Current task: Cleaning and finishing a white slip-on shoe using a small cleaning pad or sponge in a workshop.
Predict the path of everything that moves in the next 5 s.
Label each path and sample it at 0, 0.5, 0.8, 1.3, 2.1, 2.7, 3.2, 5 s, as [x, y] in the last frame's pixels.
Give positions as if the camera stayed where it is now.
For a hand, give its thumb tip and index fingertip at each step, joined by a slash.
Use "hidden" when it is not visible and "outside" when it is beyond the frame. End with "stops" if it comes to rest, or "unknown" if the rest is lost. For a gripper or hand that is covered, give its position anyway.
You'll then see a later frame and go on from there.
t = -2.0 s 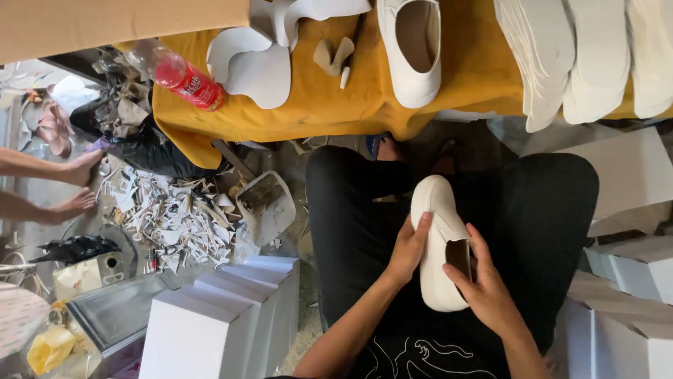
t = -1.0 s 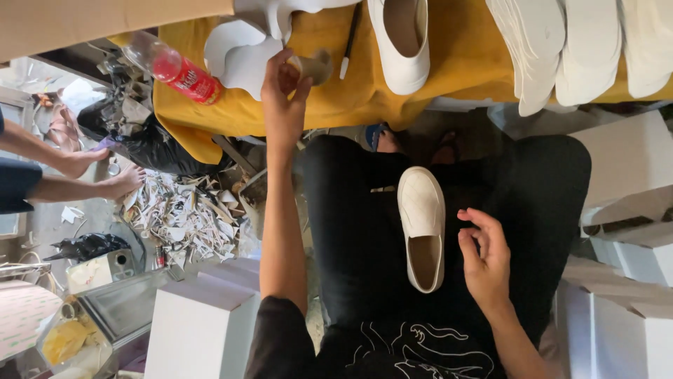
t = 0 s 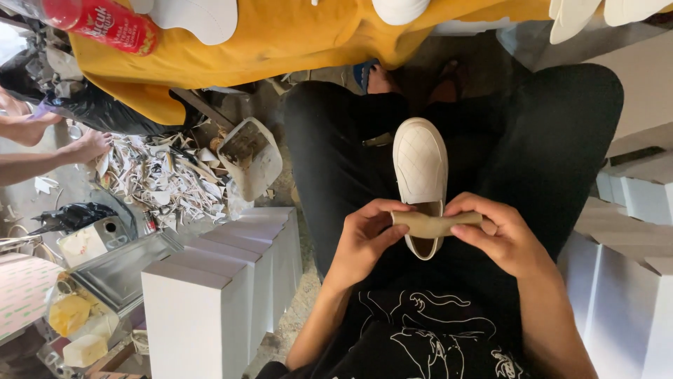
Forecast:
white slip-on shoe: [421, 186] [421, 186] [421, 186] [415, 177] [357, 202] [351, 204] [331, 221] [426, 147]
tan rubber cleaning pad: [436, 223] [441, 230] [447, 216] [444, 126] [431, 173] [423, 147] [400, 171] [559, 159]
left hand: [409, 228]/[412, 205] [429, 220]/[429, 198] [428, 209]/[426, 196] [417, 186]/[432, 170] [368, 244]/[378, 216] [348, 237]/[376, 214] [361, 245]/[372, 235] [457, 193]/[454, 186]
right hand: [453, 231]/[446, 218] [449, 241]/[446, 205] [440, 226]/[436, 203] [439, 129]/[437, 116] [425, 180]/[425, 161] [413, 149]/[417, 136] [380, 180]/[385, 163] [526, 163]/[540, 146]

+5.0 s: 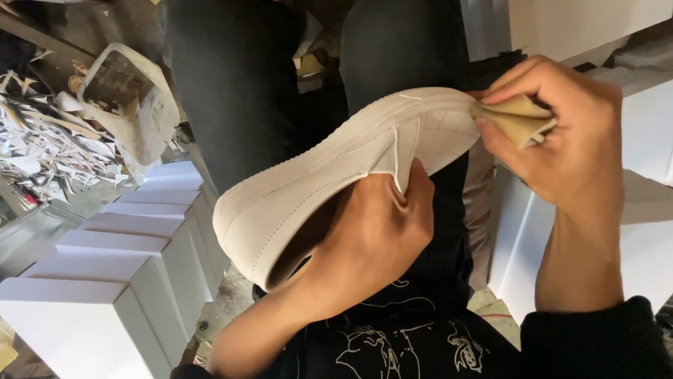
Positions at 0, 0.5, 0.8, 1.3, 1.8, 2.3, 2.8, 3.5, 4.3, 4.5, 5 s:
white slip-on shoe: [347, 160] [343, 150] [345, 150] [353, 144] [366, 136] [355, 142] [348, 139] [356, 133] [357, 129] [358, 128] [365, 133]
tan rubber cleaning pad: [515, 118] [520, 115] [525, 112] [533, 96] [563, 83] [538, 94] [527, 95] [506, 86] [509, 71] [519, 84] [567, 92]
left hand: [400, 179]/[396, 170] [414, 164]/[395, 199] [415, 162]/[401, 198] [411, 158]/[402, 193] [432, 163]/[407, 202] [411, 154]/[401, 183] [427, 160]/[417, 184] [414, 149]/[406, 169] [426, 148]/[415, 169] [429, 147]/[418, 168] [426, 153]/[404, 185]
right hand: [479, 126]/[495, 106] [483, 129]/[491, 108] [485, 126]/[496, 105] [489, 113]/[504, 93] [516, 104]/[530, 78] [496, 110]/[507, 90] [491, 116]/[498, 96] [477, 114]/[482, 86] [480, 110]/[485, 82] [493, 113]/[495, 89] [521, 108]/[538, 96]

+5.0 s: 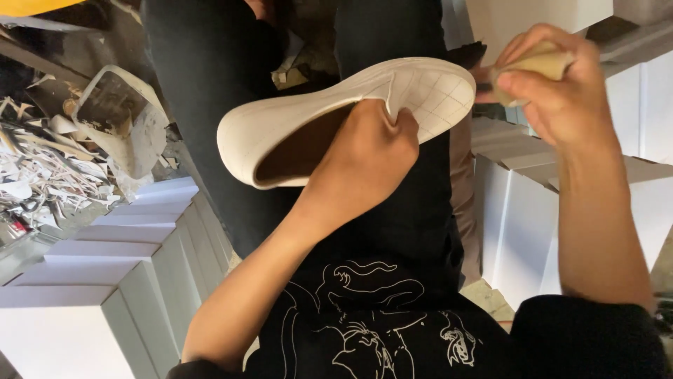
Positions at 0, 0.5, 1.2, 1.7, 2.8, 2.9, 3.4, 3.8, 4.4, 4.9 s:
white slip-on shoe: [349, 107] [351, 149] [346, 129] [346, 131] [337, 111] [336, 114] [342, 111] stops
tan rubber cleaning pad: [533, 69] [496, 113] [480, 85] [494, 66] [497, 61] [496, 89] [498, 70] [476, 52] [481, 43] [480, 72]
left hand: [407, 124]/[387, 156] [389, 155]/[371, 147] [401, 140]/[397, 179] [407, 135]/[405, 166] [393, 122]/[373, 149] [393, 123]/[371, 154] [403, 125]/[380, 165] [406, 126]/[390, 165] stops
right hand: [494, 89]/[507, 76] [452, 107]/[474, 92] [451, 77]/[463, 73] [466, 65]/[472, 58] [465, 63]/[471, 49] [470, 87]/[480, 70] [472, 67]/[469, 58] [444, 45]/[460, 41] [459, 35]/[461, 32] [444, 61]/[463, 63]

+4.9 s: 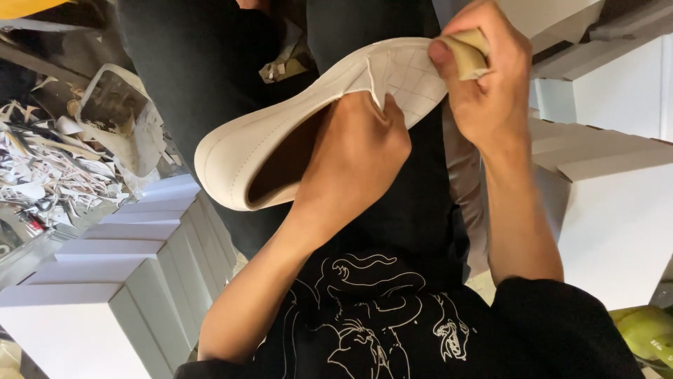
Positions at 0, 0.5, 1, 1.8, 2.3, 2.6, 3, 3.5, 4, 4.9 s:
tan rubber cleaning pad: [467, 54] [479, 63] [492, 62] [467, 47] [485, 62] [460, 14] [477, 57] [510, 41] [472, 54] [455, 24]
left hand: [394, 112]/[376, 156] [386, 104]/[364, 145] [387, 106]/[362, 158] [393, 101]/[371, 150] [387, 100]/[367, 150] [393, 105]/[378, 148] [399, 105]/[382, 151] [387, 102]/[375, 137] [399, 110]/[392, 142] [392, 105]/[384, 132]
right hand: [428, 45]/[448, 45] [438, 58]/[459, 47] [469, 59]/[474, 47] [431, 33]/[450, 36] [453, 57]/[465, 46] [440, 3]/[443, 8] [441, 42]/[458, 45] [510, 36]/[493, 31] [442, 59]/[453, 43] [438, 26]/[446, 16]

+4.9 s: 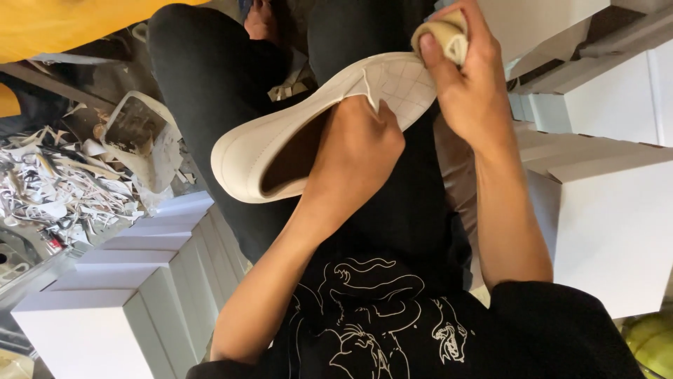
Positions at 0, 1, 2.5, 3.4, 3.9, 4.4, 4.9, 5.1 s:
white slip-on shoe: [326, 109] [335, 120] [330, 126] [351, 169] [353, 163] [349, 158] [361, 161] [366, 164]
tan rubber cleaning pad: [444, 37] [525, 64] [431, 30] [458, 119] [465, 99] [461, 89] [457, 111] [474, 91]
left hand: [387, 113]/[380, 139] [374, 125]/[379, 151] [386, 134]/[385, 157] [400, 173]/[411, 195] [405, 161]/[417, 177] [403, 154]/[417, 170] [421, 155]/[428, 163] [424, 155]/[422, 200]
right hand: [428, 39]/[434, 29] [509, 62]/[509, 45] [414, 31]/[424, 15] [430, 124]/[439, 105] [443, 90]/[456, 78] [433, 87]/[445, 81] [436, 100]/[452, 89] [452, 87]/[473, 72]

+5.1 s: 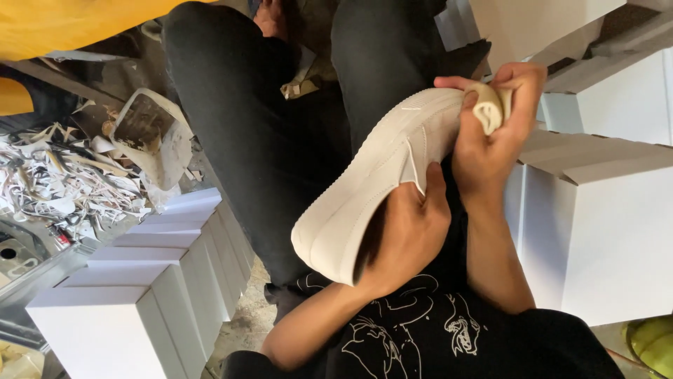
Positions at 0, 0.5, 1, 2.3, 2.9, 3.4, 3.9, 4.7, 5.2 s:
white slip-on shoe: [376, 177] [369, 172] [373, 169] [376, 172] [377, 175] [382, 167] [408, 242] [391, 251] [350, 196]
tan rubber cleaning pad: [487, 107] [479, 112] [487, 118] [476, 118] [466, 128] [502, 99] [549, 116] [524, 111] [512, 139]
left hand: [435, 170]/[432, 215] [429, 166]/[429, 210] [433, 167]/[439, 194] [438, 163]/[445, 179] [434, 169]/[441, 189] [427, 167]/[429, 193] [409, 262]/[433, 239] [401, 279]/[417, 234] [397, 203]/[382, 234]
right hand: [465, 102]/[486, 89] [457, 104]/[469, 100] [458, 108]/[471, 98] [447, 105]/[464, 99] [442, 120]/[455, 110] [485, 92]/[499, 85] [537, 121]/[523, 101] [516, 114]/[501, 101] [483, 149]/[485, 131]

